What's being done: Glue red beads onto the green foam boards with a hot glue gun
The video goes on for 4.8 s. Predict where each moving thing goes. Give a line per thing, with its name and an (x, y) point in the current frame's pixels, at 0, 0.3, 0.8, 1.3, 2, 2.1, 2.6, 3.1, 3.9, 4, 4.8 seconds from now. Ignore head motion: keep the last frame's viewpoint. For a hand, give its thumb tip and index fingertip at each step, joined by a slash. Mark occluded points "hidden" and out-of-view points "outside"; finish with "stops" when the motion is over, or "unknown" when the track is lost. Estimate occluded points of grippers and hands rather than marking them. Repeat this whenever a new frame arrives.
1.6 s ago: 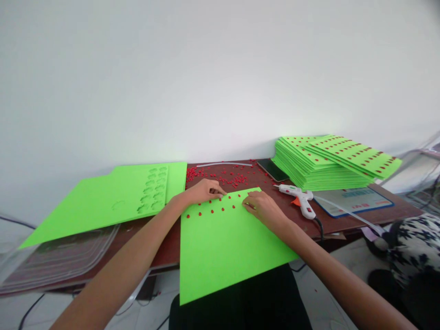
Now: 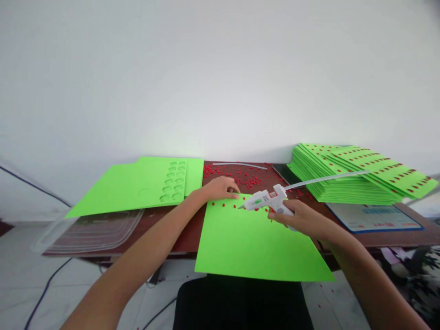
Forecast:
white hot glue gun: (271, 200) (290, 198) (243, 207) (243, 208) (245, 208) (244, 207) (254, 207) (255, 207) (254, 206) (260, 203) (266, 207)
right hand: (269, 214)/(279, 220) (285, 212)/(298, 219) (244, 217)/(256, 222) (244, 218)/(253, 224) (245, 218)/(254, 223) (245, 217)/(254, 222) (255, 217)/(265, 223) (255, 216)/(266, 224) (254, 216)/(264, 222) (258, 214)/(267, 220) (266, 216)/(275, 223)

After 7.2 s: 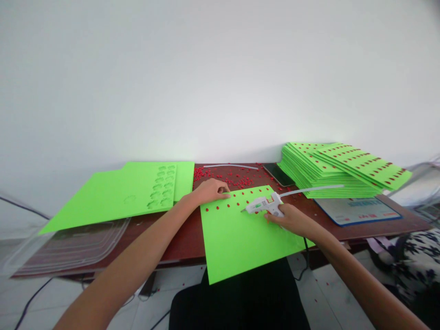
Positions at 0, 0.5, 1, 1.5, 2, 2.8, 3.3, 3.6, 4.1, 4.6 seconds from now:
white hot glue gun: (267, 204) (296, 205) (301, 204) stops
small red bead: hidden hidden hidden hidden hidden hidden hidden (230, 199) (230, 198) (208, 214)
left hand: (230, 196)/(229, 193) (229, 196)/(229, 193) (229, 195)/(229, 191) (230, 194)/(229, 192) (225, 187)/(225, 188) (225, 187)/(225, 188) (225, 187)/(224, 188) (225, 187)/(224, 188) (225, 187)/(224, 189) (223, 192)/(224, 192)
right hand: (266, 216)/(278, 221) (294, 206)/(309, 220) (247, 186)/(245, 179) (241, 183)/(238, 184) (228, 194)/(228, 196) (229, 198)/(228, 199) (231, 199)/(229, 197) (235, 199)/(230, 199) (234, 199)/(230, 199) (211, 215)/(208, 214)

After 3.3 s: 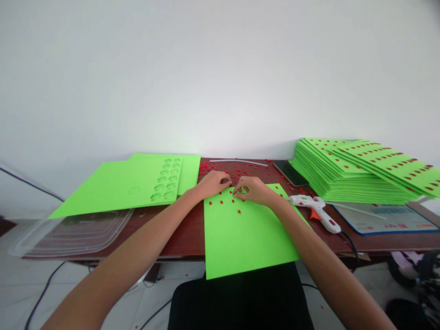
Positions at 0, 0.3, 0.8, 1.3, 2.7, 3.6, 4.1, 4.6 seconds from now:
small red bead: hidden (235, 195) (235, 195) (211, 210) (211, 215) stops
right hand: (237, 196)/(235, 194) (240, 197)/(236, 196) (240, 197)/(236, 196) (215, 212)/(212, 211) (214, 216)/(214, 218) (239, 182)/(234, 179) (237, 182)/(236, 181) (226, 198)/(226, 198)

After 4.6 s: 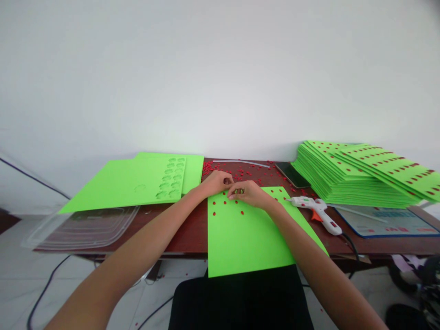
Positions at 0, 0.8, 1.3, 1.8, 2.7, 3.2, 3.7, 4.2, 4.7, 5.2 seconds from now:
small red bead: (229, 197) (230, 197) (226, 211) stops
small red bead: hidden hidden hidden hidden hidden hidden hidden hidden (238, 188) (238, 207)
right hand: (229, 197)/(229, 197) (232, 199)/(230, 197) (227, 213)/(226, 210) (228, 208)/(226, 209) (229, 199)/(228, 202) (242, 178)/(246, 182) (243, 195)/(243, 192) (240, 190)/(239, 189) (241, 190)/(238, 188) (241, 209)/(239, 208)

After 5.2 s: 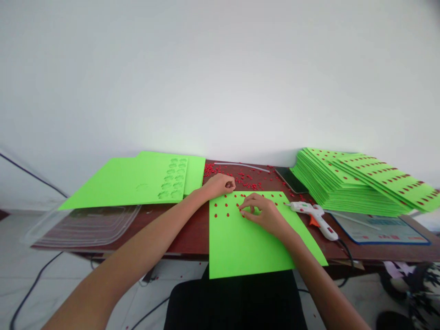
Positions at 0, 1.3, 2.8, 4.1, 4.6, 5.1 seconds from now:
small red bead: (240, 210) (241, 214) (244, 220) stops
small red bead: (243, 215) (243, 215) (243, 215) (243, 215) (258, 220) (257, 220)
right hand: (243, 212)/(241, 211) (247, 212)/(242, 212) (252, 211)/(250, 210) (259, 211)/(256, 210) (260, 221)/(259, 221) (260, 223)/(258, 223)

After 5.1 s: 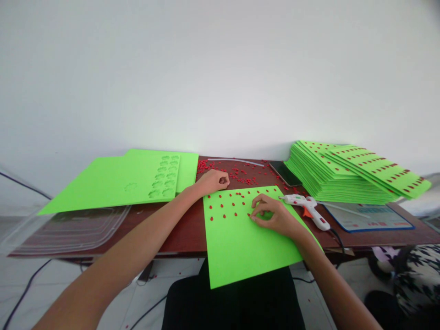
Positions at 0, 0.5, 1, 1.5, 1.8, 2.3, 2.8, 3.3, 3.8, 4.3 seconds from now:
left hand: (227, 184)/(227, 185) (227, 184)/(228, 185) (228, 184)/(227, 185) (228, 184)/(228, 185) (227, 184)/(227, 185) (234, 191)/(229, 187) stops
right hand: (254, 218)/(252, 218) (256, 219)/(253, 219) (256, 220)/(252, 219) (252, 214)/(248, 213) (251, 216)/(247, 214) (251, 216)/(252, 219) (251, 216)/(255, 220) (252, 212)/(253, 217) (284, 197)/(284, 197) (301, 209)/(315, 209)

